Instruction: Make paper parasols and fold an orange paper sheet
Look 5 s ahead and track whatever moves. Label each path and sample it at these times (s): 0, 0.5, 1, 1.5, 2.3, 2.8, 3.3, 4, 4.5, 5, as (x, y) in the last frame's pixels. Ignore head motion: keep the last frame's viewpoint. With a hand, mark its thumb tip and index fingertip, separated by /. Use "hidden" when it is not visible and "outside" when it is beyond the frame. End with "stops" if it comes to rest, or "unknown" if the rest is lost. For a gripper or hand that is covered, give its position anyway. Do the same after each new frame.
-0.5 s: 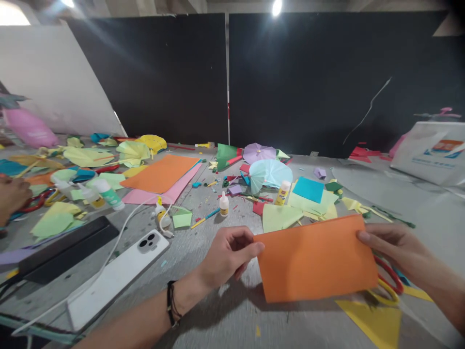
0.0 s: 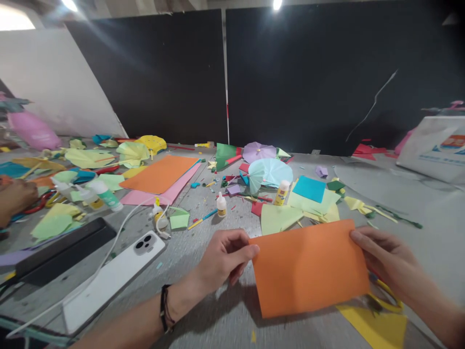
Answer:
orange paper sheet: (310, 269) (312, 285) (313, 286) (315, 288) (314, 288) (312, 287) stops
left hand: (262, 246)/(250, 258) (264, 249)/(251, 262) (263, 249)/(252, 263) (264, 251)/(253, 266) (263, 251)/(252, 267) (263, 247)/(251, 264) (259, 242)/(253, 249) stops

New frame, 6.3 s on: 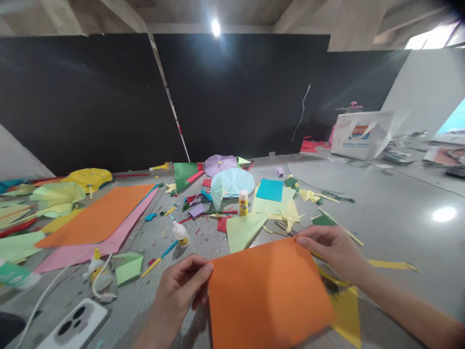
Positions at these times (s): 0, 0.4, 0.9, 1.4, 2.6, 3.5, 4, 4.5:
orange paper sheet: (267, 296) (268, 297) (268, 295) (268, 295) (255, 318) (253, 323) (253, 325) (245, 324)
left hand: (213, 263)/(210, 279) (213, 263)/(209, 280) (213, 261)/(213, 277) (214, 263)/(214, 276) (196, 283)/(201, 287) (250, 280)/(251, 288) (260, 277)/(263, 279) (260, 282)/(261, 289)
right hand: (295, 238)/(295, 246) (295, 237)/(294, 247) (294, 236)/(294, 245) (293, 236)/(292, 244) (277, 257)/(277, 268) (279, 259)/(283, 271) (281, 257)/(283, 265) outside

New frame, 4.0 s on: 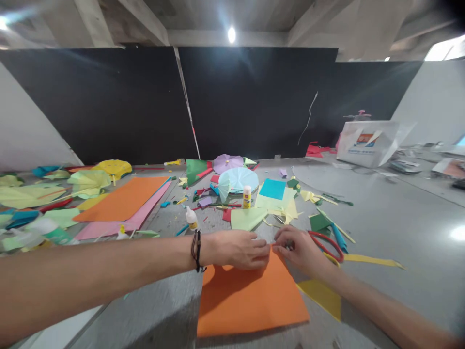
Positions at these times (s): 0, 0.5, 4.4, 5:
orange paper sheet: (249, 294) (243, 289) (234, 260) (229, 260)
right hand: (277, 244)/(278, 250) (239, 322)/(213, 319) (223, 289)/(202, 266) (214, 266)/(202, 259)

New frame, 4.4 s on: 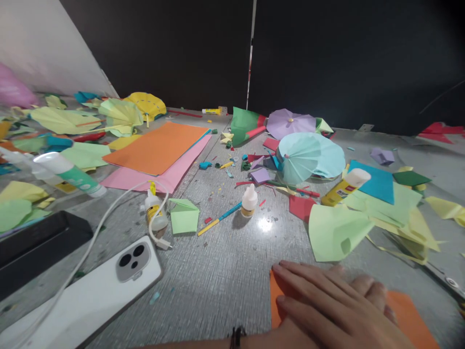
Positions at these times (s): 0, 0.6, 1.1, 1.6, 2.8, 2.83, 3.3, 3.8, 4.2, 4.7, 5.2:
orange paper sheet: (349, 325) (351, 335) outside (351, 346) (357, 348) (357, 348) outside outside outside outside outside
right hand: outside/(277, 307) (305, 322)/(276, 290) (292, 304)/(281, 286) (287, 282)/(272, 266) (285, 281)/(274, 262) (285, 281)/(274, 262) (344, 317)/(317, 308) outside outside unknown

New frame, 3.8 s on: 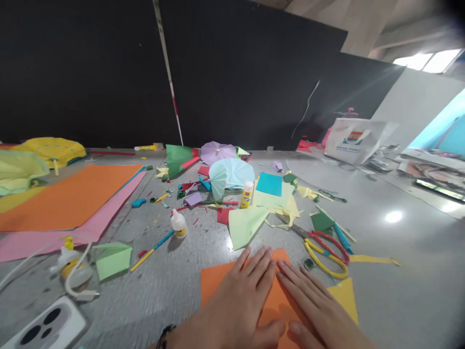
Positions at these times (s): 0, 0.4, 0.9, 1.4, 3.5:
orange paper sheet: (256, 308) (255, 312) (256, 323) (261, 322) (264, 315)
left hand: (284, 330)/(282, 263) (287, 340)/(288, 269) outside/(285, 274) outside/(286, 271) unknown
right hand: (294, 322)/(282, 274) (293, 320)/(278, 274) outside outside/(327, 341) outside

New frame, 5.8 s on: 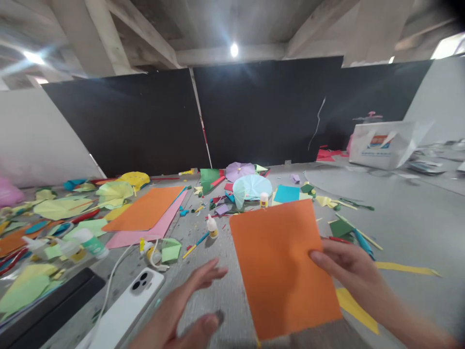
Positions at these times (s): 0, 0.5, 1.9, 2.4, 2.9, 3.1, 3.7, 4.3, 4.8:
orange paper sheet: (283, 267) (268, 252) (268, 246) (261, 255) (272, 297) (272, 300) (285, 304) stops
left hand: (206, 308)/(211, 264) (247, 253)/(234, 220) (256, 267)/(257, 252) (247, 256)/(234, 220) (266, 277)/(267, 265) (269, 275)/(275, 277) (264, 267)/(257, 288) (261, 266)/(255, 291) (261, 268)/(254, 291)
right hand: (311, 252)/(304, 260) (282, 234)/(277, 228) (282, 258)/(274, 247) (282, 253)/(278, 264) (283, 270)/(269, 248) (276, 262)/(267, 253) (278, 260)/(283, 271) (282, 254)/(288, 269) (282, 254)/(289, 270)

